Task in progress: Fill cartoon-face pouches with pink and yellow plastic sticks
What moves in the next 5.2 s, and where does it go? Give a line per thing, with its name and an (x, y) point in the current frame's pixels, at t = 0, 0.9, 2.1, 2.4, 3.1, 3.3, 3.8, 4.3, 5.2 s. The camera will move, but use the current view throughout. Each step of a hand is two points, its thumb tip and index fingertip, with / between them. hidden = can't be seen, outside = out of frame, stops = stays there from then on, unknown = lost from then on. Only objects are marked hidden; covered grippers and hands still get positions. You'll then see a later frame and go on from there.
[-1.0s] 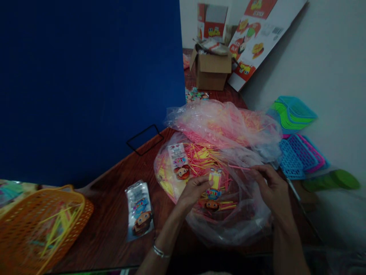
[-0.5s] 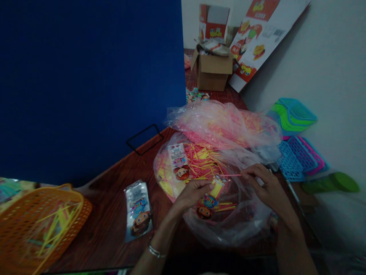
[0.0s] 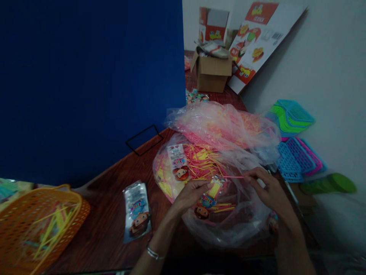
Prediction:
blue-label cartoon-face pouch: (208, 199) (209, 201) (208, 197) (209, 198) (208, 199) (209, 199) (211, 199) (211, 197) (215, 187)
single pink plastic stick: (233, 177) (234, 180) (234, 184) (232, 178) (237, 178) (236, 180) (223, 184) hidden hidden
left hand: (213, 186)/(216, 192) (216, 187)/(218, 195) (215, 186)/(213, 185) (216, 186)/(216, 187) (214, 183)/(214, 189) (214, 183)/(216, 187) (217, 183)/(217, 191) (213, 181)/(215, 187) (214, 179)/(217, 175)
right hand: (248, 178)/(245, 180) (249, 178)/(246, 181) (248, 182)/(244, 184) (244, 178)/(241, 180) (251, 178)/(248, 180) (249, 179)/(246, 182) (228, 183)/(224, 182) (227, 184)/(220, 181) (231, 177)/(224, 175)

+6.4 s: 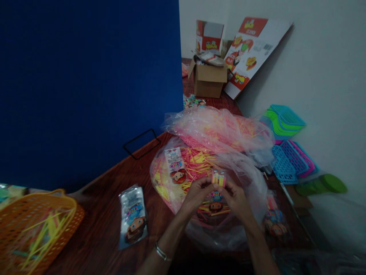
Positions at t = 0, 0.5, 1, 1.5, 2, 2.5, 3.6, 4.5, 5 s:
blue-label cartoon-face pouch: (216, 192) (218, 191) (218, 188) (217, 186) (218, 186) (217, 185) (275, 192) (274, 207) hidden
left hand: (219, 186)/(218, 184) (217, 183)/(217, 183) (219, 187)/(219, 187) (220, 186)/(219, 185) (220, 186)/(219, 184) (220, 185)/(219, 184) (215, 182)/(215, 179) (217, 185)/(216, 183) (136, 194)/(139, 189)
right hand: (218, 187)/(215, 185) (219, 189)/(218, 190) (223, 187)/(220, 188) (222, 187)/(219, 186) (221, 186)/(218, 185) (220, 185)/(218, 184) (276, 193)/(274, 189) (269, 199)/(273, 192) unknown

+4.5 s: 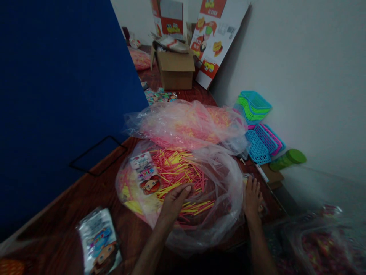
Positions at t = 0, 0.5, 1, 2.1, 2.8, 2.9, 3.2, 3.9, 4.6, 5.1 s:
blue-label cartoon-face pouch: (252, 191) hidden hidden (252, 200) stops
stack of blue-label cartoon pouches: (100, 242) (100, 242) (103, 252) (88, 251) stops
red-haired cartoon-face pouch: (146, 173) (146, 173) (146, 173) (139, 178) (121, 181) (119, 185) (122, 198) (103, 220) (173, 217) (174, 212)
left hand: (191, 188)/(192, 185) (85, 230)/(93, 219) (85, 251)/(78, 251) (131, 171)/(132, 170) (105, 172)/(109, 171) (104, 178)/(107, 179) (107, 189)/(110, 190) (92, 209)/(91, 210) (176, 193)/(180, 194) (171, 188)/(173, 190)

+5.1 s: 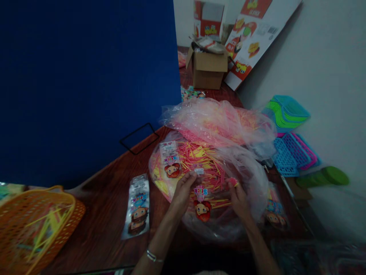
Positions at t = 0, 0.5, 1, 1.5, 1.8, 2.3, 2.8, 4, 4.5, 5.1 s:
red-haired cartoon-face pouch: (201, 196) (200, 195) (201, 194) (200, 190) (201, 190) (204, 190) (209, 193) (209, 202) (207, 205) (208, 200)
bunch of mostly pink sticks: (232, 183) (234, 185) (231, 184) (228, 183) (229, 183) (231, 182) hidden (219, 169) (220, 172) (219, 174)
left hand: (199, 174)/(198, 177) (199, 176)/(197, 179) (199, 178)/(197, 177) (199, 174)/(200, 173) (202, 175)/(203, 177) (211, 182)/(209, 182) (219, 188)/(217, 183) (219, 191)/(217, 185) (219, 195)/(216, 186) (216, 182)/(218, 185)

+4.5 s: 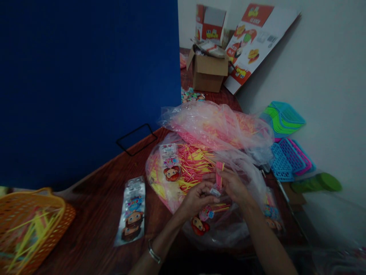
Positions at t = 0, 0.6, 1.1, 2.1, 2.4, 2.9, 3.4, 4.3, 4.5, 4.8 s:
red-haired cartoon-face pouch: (206, 212) (208, 207) (208, 198) (277, 204) (269, 209) (271, 215) stops
bunch of mostly pink sticks: (219, 176) (219, 179) (212, 193) (280, 192) (269, 202) hidden hidden hidden hidden hidden
red-haired cartoon-face pouch: (170, 162) (170, 162) (170, 162) (170, 162) (170, 162) (171, 164) (167, 163) (152, 162) (157, 190) (206, 206)
left hand: (218, 201)/(215, 191) (215, 187)/(217, 190) (212, 182)/(218, 185) (198, 177)/(200, 169) (160, 158)/(152, 157) (166, 151)/(162, 154) (157, 151)/(158, 150) (126, 145)/(136, 143) (152, 156)/(157, 160) (214, 180)/(215, 186)
right hand: (214, 170)/(207, 166) (217, 176)/(208, 175) (227, 188)/(218, 177) (281, 198)/(280, 193) (273, 205)/(270, 204) (234, 186)/(230, 180) (203, 178)/(202, 175) (211, 182)/(204, 177) (216, 185)/(211, 183) unknown

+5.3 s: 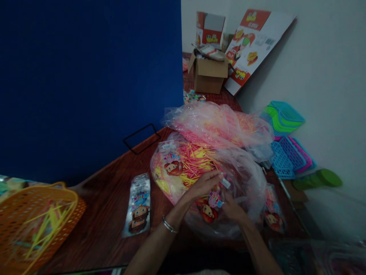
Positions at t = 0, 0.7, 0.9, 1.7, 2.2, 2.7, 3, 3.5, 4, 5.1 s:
red-haired cartoon-face pouch: (215, 199) (204, 193) (202, 191) (202, 191) (205, 187) (206, 187) (204, 187) (201, 191) (198, 192) (203, 190)
bunch of mostly yellow sticks: hidden (235, 180) (234, 181) (228, 176) (228, 177) (228, 176) (227, 177) (226, 177) (219, 177) (217, 163)
left hand: (222, 175)/(221, 181) (199, 168)/(199, 171) (199, 169)/(198, 172) (200, 173)/(198, 172) (199, 172)/(198, 170) (202, 171)/(204, 175) (206, 171)/(206, 175) (208, 174)/(204, 179) (204, 176)/(203, 179) (210, 177)/(211, 177)
right hand: (218, 194)/(211, 191) (231, 181)/(229, 181) (231, 182)/(229, 181) (226, 178)/(222, 173) (226, 178)/(221, 175) (226, 178)/(221, 173) (225, 178)/(219, 176) (223, 179)/(219, 176) (220, 180)/(216, 176) (214, 163)/(208, 165)

